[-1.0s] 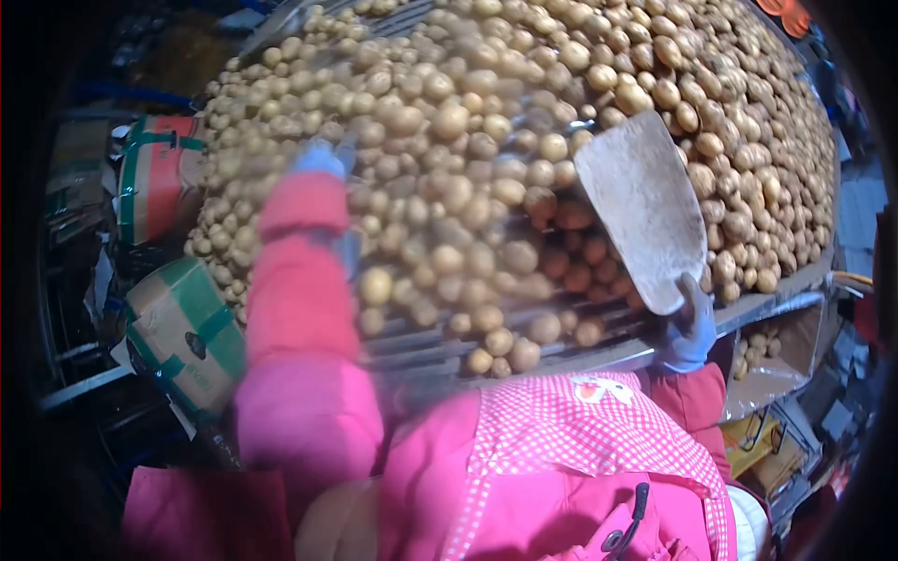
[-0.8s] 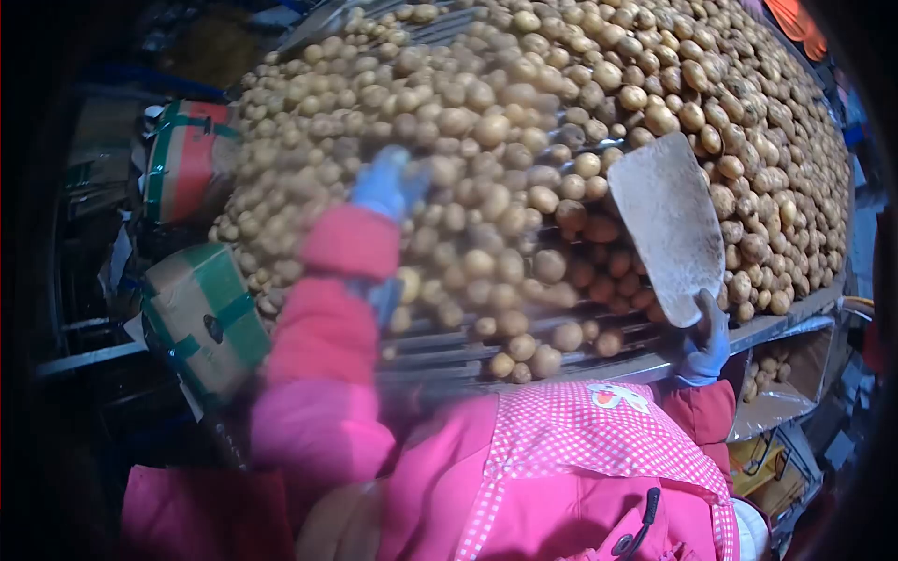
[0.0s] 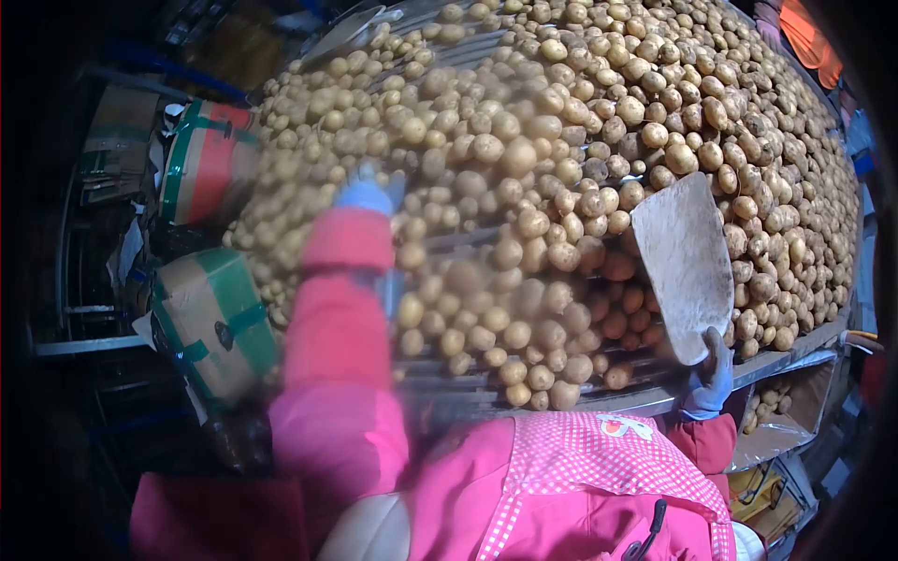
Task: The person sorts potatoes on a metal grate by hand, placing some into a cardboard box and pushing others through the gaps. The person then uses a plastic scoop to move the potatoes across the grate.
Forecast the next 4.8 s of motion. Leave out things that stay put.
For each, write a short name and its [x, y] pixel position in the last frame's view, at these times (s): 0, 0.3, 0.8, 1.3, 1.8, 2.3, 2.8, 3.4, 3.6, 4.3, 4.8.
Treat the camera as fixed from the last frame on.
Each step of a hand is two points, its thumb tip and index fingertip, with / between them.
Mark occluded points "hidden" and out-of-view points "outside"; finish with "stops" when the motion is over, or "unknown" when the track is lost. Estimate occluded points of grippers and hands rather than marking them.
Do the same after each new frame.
small shiny metal tool: hidden hidden [538, 225] hidden hidden hidden hidden [462, 186] [484, 250] [371, 186] [409, 195]
left hand: [398, 176]/[367, 162] [423, 161]/[394, 142] [553, 264]/[543, 214] [546, 162]/[539, 121] [566, 182]/[562, 129] [606, 315]/[604, 266] [547, 159]/[535, 125] [493, 200]/[495, 166] [500, 276]/[483, 240] [390, 215]/[387, 186] [427, 222]/[415, 194]
right hand: [698, 363]/[712, 336] [692, 359]/[713, 335] [698, 355]/[711, 332] [686, 359]/[702, 322] [683, 348]/[702, 316] [677, 342]/[696, 310] [684, 360]/[705, 319] [685, 356]/[695, 332] [694, 358]/[708, 326] stops

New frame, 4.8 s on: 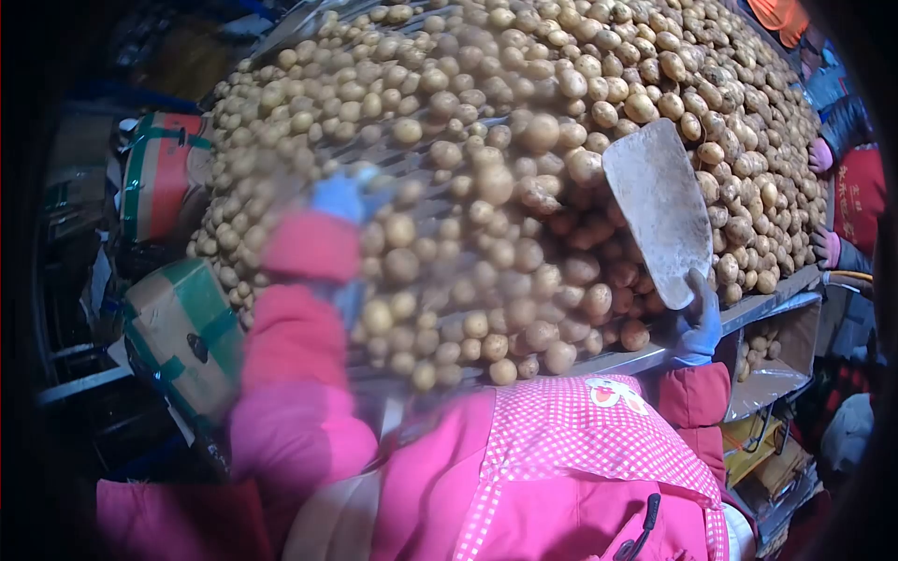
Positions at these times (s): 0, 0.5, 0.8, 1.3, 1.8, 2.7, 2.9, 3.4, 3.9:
small shiny metal tool: [366, 175] [403, 315] [358, 257] hidden hidden [525, 214] [522, 178] [424, 258] [361, 255]
left hand: [388, 201]/[373, 174] [423, 326]/[411, 303] [378, 272]/[368, 246] [534, 230]/[529, 163] [620, 243]/[633, 199] [532, 245]/[539, 201] [531, 206]/[530, 165] [440, 281]/[418, 242] [386, 266]/[365, 232]

